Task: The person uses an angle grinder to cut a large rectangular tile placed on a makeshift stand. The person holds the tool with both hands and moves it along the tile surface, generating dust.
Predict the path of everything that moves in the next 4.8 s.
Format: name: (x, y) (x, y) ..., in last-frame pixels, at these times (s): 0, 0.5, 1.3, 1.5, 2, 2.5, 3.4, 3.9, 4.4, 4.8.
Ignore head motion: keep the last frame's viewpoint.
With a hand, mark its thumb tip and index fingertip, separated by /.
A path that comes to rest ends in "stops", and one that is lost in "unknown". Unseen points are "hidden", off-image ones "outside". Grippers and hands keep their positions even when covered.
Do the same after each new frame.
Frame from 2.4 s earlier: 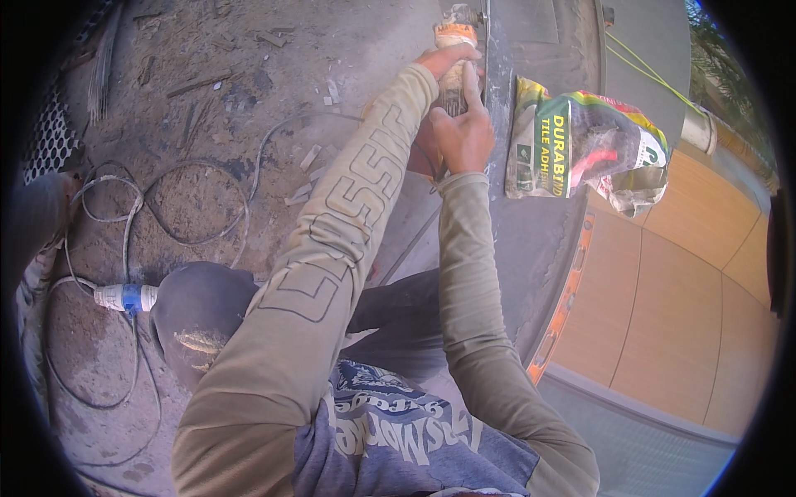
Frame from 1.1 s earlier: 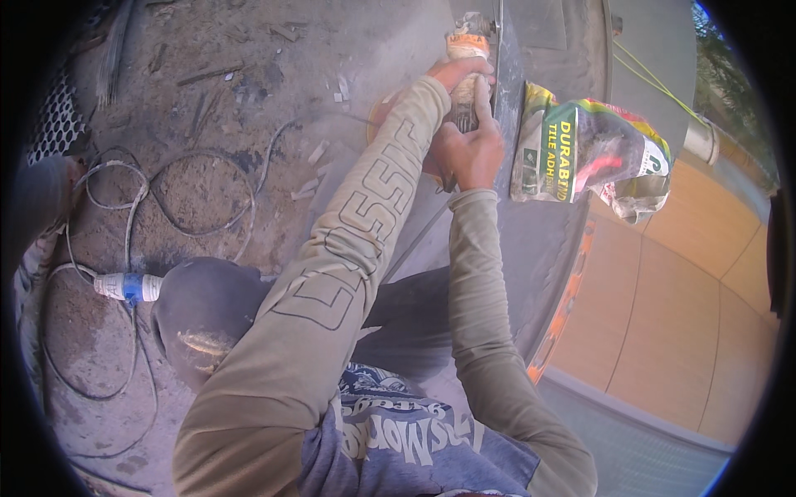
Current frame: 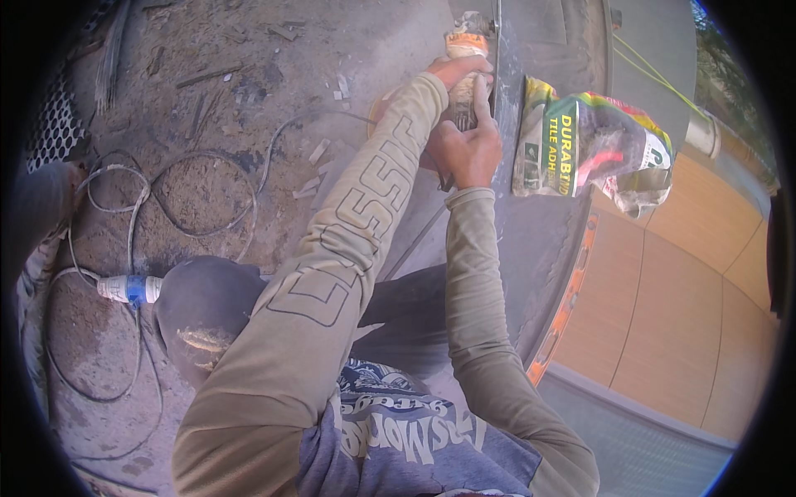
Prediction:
orange and white angle grinder: (464, 76) (465, 77) (464, 84) (465, 83) (462, 83) (427, 74) (404, 82) (382, 75) (346, 72) (297, 59)
left hand: (487, 66)/(485, 67) (487, 67)/(484, 68) (483, 71)/(483, 75) (484, 69)/(488, 75) (481, 75)/(481, 76) (438, 59)/(438, 59) (415, 64)/(410, 70) (379, 43)/(395, 53) (334, 9)/outside (254, 1)/outside
right hand: (452, 125)/(480, 81) (450, 125)/(481, 82) (448, 134)/(480, 91) (450, 132)/(482, 87) (446, 134)/(479, 93) (413, 140)/(465, 89) (381, 148)/(434, 107) (369, 133)/(394, 99) (326, 130)/(348, 113) (287, 126)/(320, 84)

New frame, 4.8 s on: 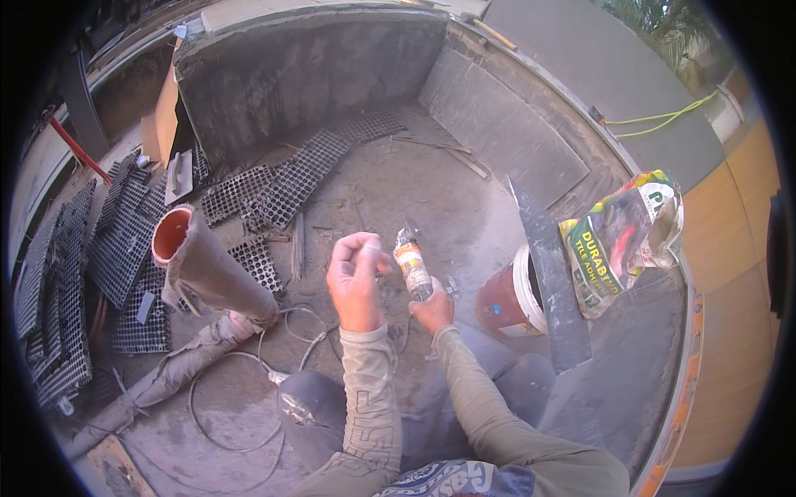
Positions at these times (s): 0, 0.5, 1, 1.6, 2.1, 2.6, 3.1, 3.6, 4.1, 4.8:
orange and white angle grinder: (413, 265) (425, 244) (509, 129) (522, 101) (497, 65) (460, 17) (440, 9) outside outside outside
left hand: (370, 243)/(371, 239) (384, 241)/(384, 248) (268, 471)/(273, 490) (175, 274)/(175, 319) (240, 243)/(231, 250) (253, 51)/(244, 60) outside outside outside outside
right hand: (413, 304)/(431, 279) (419, 278)/(439, 254) (522, 183)/(542, 141) (539, 140)/(551, 120) (507, 76)/(522, 77) (460, 19)/(479, 24) (438, 7)/(454, 12) outside outside outside

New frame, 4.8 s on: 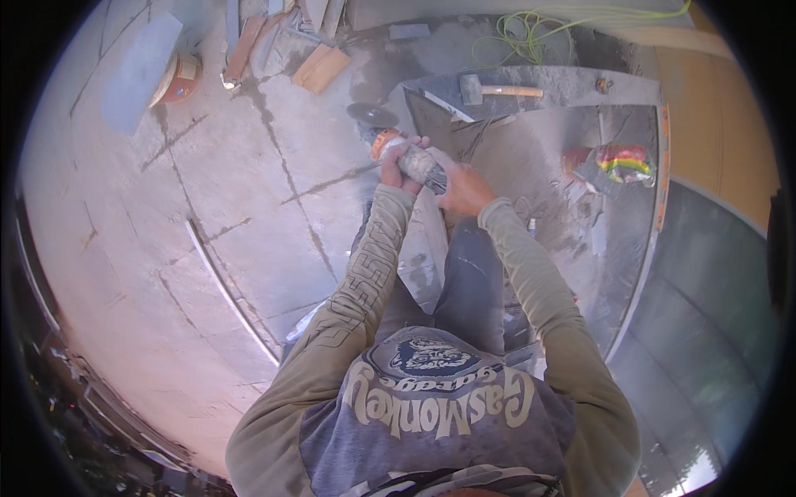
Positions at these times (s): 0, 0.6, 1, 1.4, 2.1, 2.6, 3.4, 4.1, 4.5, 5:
orange and white angle grinder: (404, 155) (408, 169) (391, 137) (388, 125) stops
left hand: (403, 146)/(407, 133) (411, 165)/(414, 154) (393, 127)/(398, 120) (388, 112)/(396, 106) stops
right hand: (438, 197)/(432, 150) (426, 216)/(432, 169) (399, 177)/(408, 141) (395, 161)/(403, 132) stops

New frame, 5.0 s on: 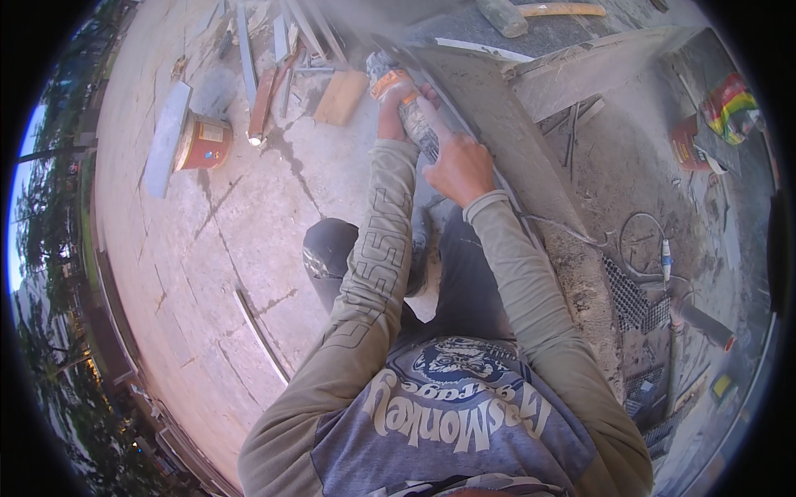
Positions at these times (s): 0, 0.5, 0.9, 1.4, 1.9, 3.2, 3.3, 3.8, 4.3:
right hand: (437, 161)/(425, 100) (431, 168)/(420, 108) (432, 160)/(421, 98) (433, 158)/(419, 96) (438, 162)/(423, 100) (439, 169)/(437, 129) (442, 164)/(437, 119) (439, 163)/(425, 102) (439, 161)/(424, 100)

